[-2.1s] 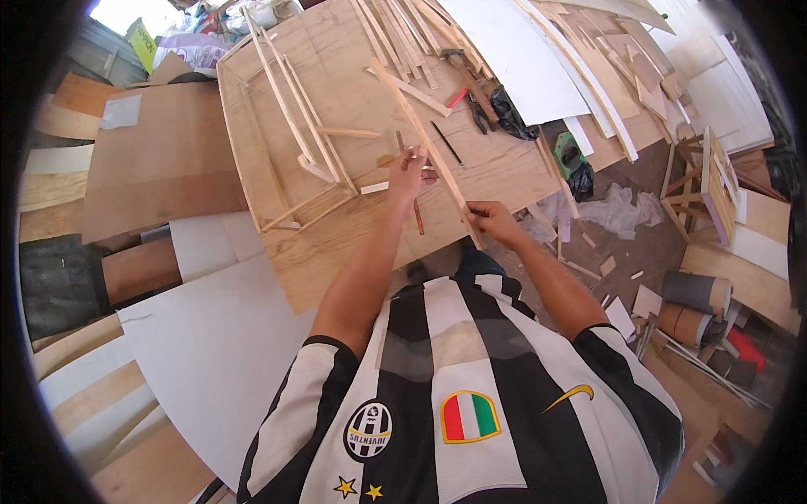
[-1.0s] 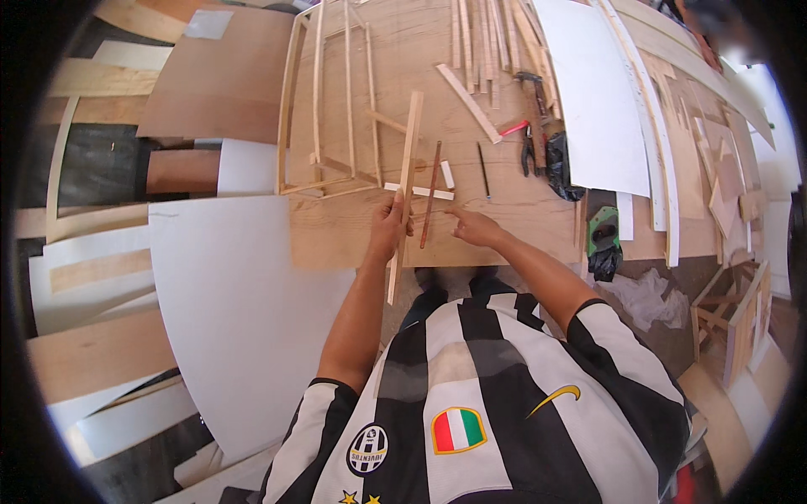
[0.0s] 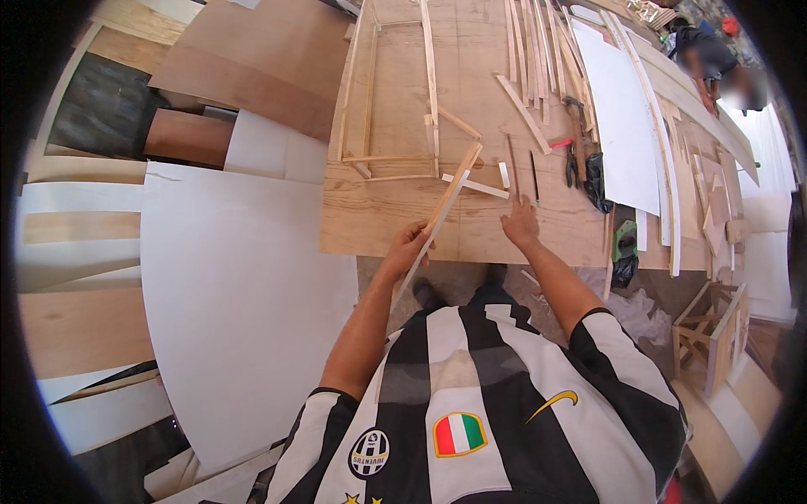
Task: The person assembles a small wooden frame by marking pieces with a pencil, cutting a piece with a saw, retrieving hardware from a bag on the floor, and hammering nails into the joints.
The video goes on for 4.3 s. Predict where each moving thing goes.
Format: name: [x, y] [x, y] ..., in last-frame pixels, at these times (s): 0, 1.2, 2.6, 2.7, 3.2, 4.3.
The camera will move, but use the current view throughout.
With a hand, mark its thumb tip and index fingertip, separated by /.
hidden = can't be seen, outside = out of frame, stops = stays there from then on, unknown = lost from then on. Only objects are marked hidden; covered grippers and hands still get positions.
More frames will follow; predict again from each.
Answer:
long wooden strip with white edge: [435, 224] [417, 221] [459, 202] [460, 201] [456, 212] [490, 166]
left hand: [428, 226]/[436, 228] [389, 236]/[379, 221] [384, 208]/[376, 196] [385, 207]/[378, 196] [378, 197]/[380, 195] [350, 194]/[351, 197]
right hand: [499, 215]/[511, 196] [500, 206]/[507, 200] [489, 209]/[492, 197] [490, 209]/[493, 197] [486, 218]/[490, 216] [525, 185]/[523, 177]

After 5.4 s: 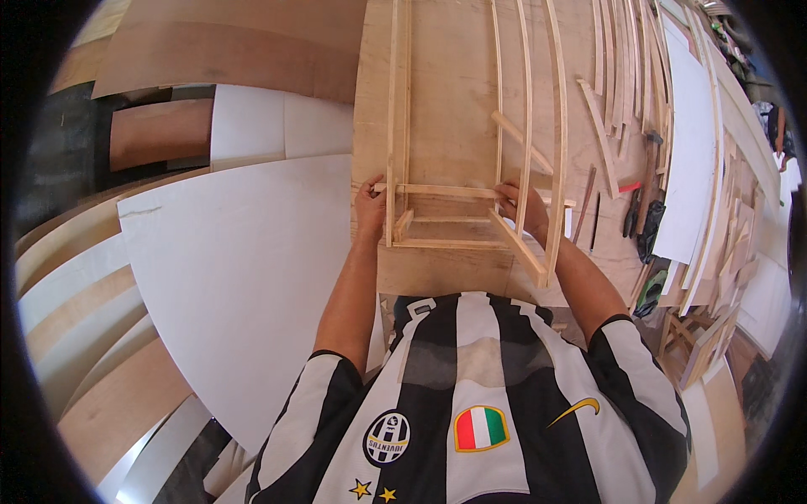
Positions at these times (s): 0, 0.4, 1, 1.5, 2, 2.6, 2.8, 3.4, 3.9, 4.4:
black pencil: [595, 222] [595, 222] [595, 222] [595, 222] [595, 222] [595, 222] [595, 222] [595, 222] [598, 214] [564, 153]
right hand: [503, 200]/[499, 190] [502, 201]/[502, 187] [510, 204]/[510, 190] [509, 202]/[507, 190] [506, 200]/[507, 189] [509, 195]/[512, 187] [507, 200]/[510, 191] [544, 189]/[548, 182] [594, 214]/[600, 217] [556, 173]/[553, 159]

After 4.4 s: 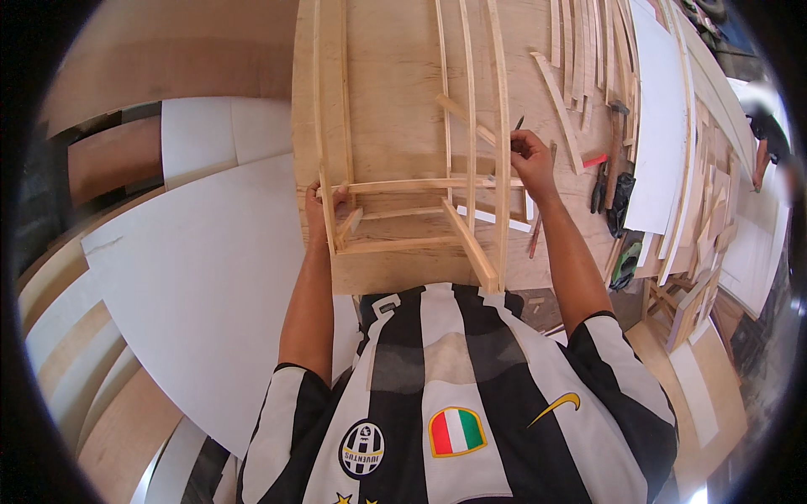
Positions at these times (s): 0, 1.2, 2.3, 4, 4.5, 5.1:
black pencil: [517, 132] [474, 155] stops
left hand: [341, 185]/[328, 179] [440, 190]/[425, 180] [442, 191]/[420, 186] [438, 193]/[419, 184] unknown
right hand: [511, 154]/[506, 139] [463, 155]/[461, 158] [455, 167]/[458, 168] stops

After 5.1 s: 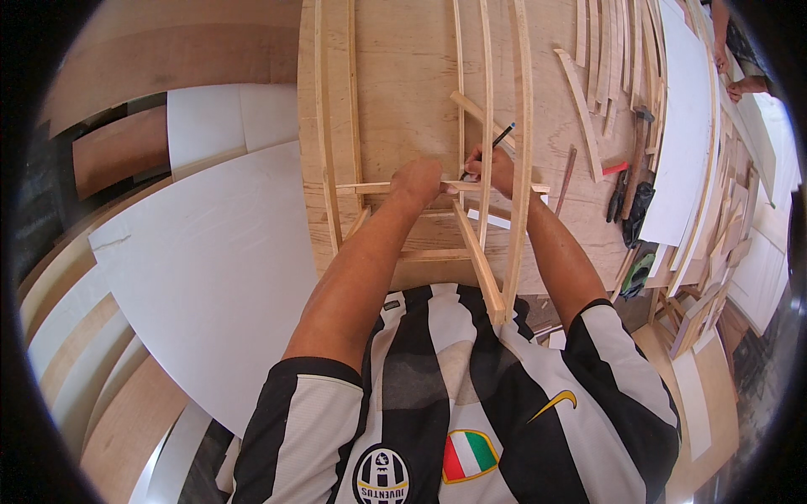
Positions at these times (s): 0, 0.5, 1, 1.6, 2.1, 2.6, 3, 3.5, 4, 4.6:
long wooden strip with white edge: [445, 186] [444, 185] [444, 166] [500, 154] [549, 180] [503, 185] [509, 194] [503, 249] [484, 249] [448, 253]
black pencil: [488, 151] [498, 181] [516, 205] [560, 243] [559, 294] [534, 299] [585, 241] stops
hand saw with green handle: [639, 267] [639, 267] [639, 267] [639, 267] [639, 267] [639, 267] [639, 267] [638, 253] [621, 320] [548, 379]
left hand: [450, 194]/[431, 183] [451, 193]/[432, 180] [435, 176]/[424, 163] [444, 158]/[436, 152] [573, 311]/[571, 283] [551, 229]/[537, 229] [529, 244]/[516, 236] [531, 276]/[530, 259] [510, 284]/[509, 269] [465, 294]/[475, 287]
right hand: [468, 166]/[472, 167] [484, 182]/[484, 167] [495, 194]/[498, 181] [539, 215]/[539, 208] [549, 258]/[539, 250] [523, 270]/[522, 261] [578, 221]/[577, 222] [628, 268]/[636, 279] [608, 339]/[610, 340] [517, 387]/[520, 391]

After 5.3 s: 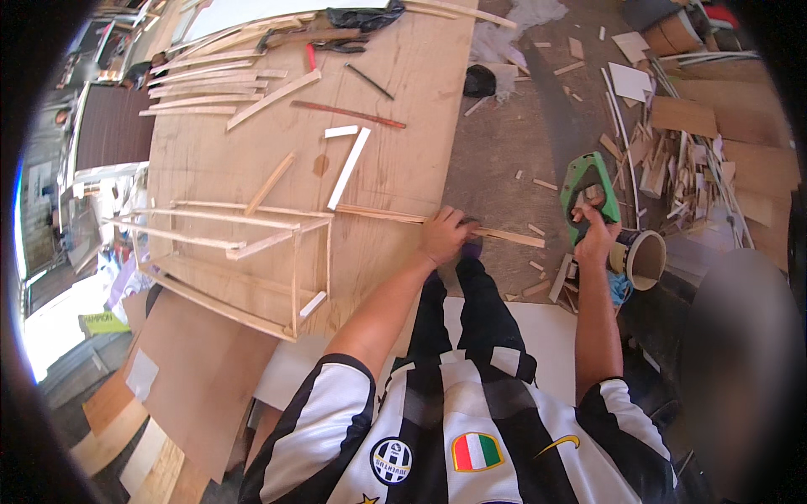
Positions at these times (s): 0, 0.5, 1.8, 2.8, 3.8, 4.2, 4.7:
long wooden strip with white edge: [439, 223] [405, 202] [383, 70] hidden hidden hidden hidden
hand saw with green handle: [580, 157] [450, 119] [370, 126] hidden hidden hidden hidden
small black plastic bag: [478, 82] [478, 82] [478, 82] [458, 94] stops
pale flat plywood offcut: hidden hidden [499, 49] [485, 69] [502, 54] stops
left hand: [471, 236]/[475, 226] [436, 211]/[440, 199] [497, 87]/[486, 91] [456, 101]/[456, 104] [456, 105]/[454, 109] [454, 107]/[453, 110] [453, 109]/[448, 116]
right hand: [584, 206]/[593, 200] [471, 192]/[470, 178] [512, 87]/[510, 79] [509, 84]/[504, 82] [500, 61]/[499, 52] [474, 83]/[469, 80] [472, 80]/[469, 76]

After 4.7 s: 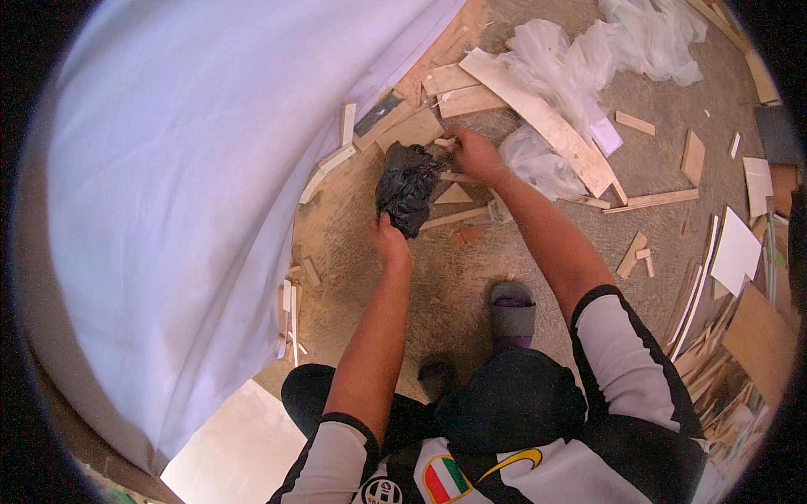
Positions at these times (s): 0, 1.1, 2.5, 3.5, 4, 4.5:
small black plastic bag: [407, 186] [402, 186] [380, 222] [380, 231] stops
bunch of small nails: hidden [449, 146] [449, 146] [424, 178] [421, 182] [403, 189]
left hand: [384, 213]/[381, 215] [379, 212]/[375, 211] [367, 203]/[353, 208] [351, 214]/[350, 228] stops
right hand: [451, 153]/[451, 142] [431, 176]/[434, 163] [391, 212]/[397, 204] [431, 183]/[443, 148] [423, 159]/[430, 134] [403, 192]/[394, 173]

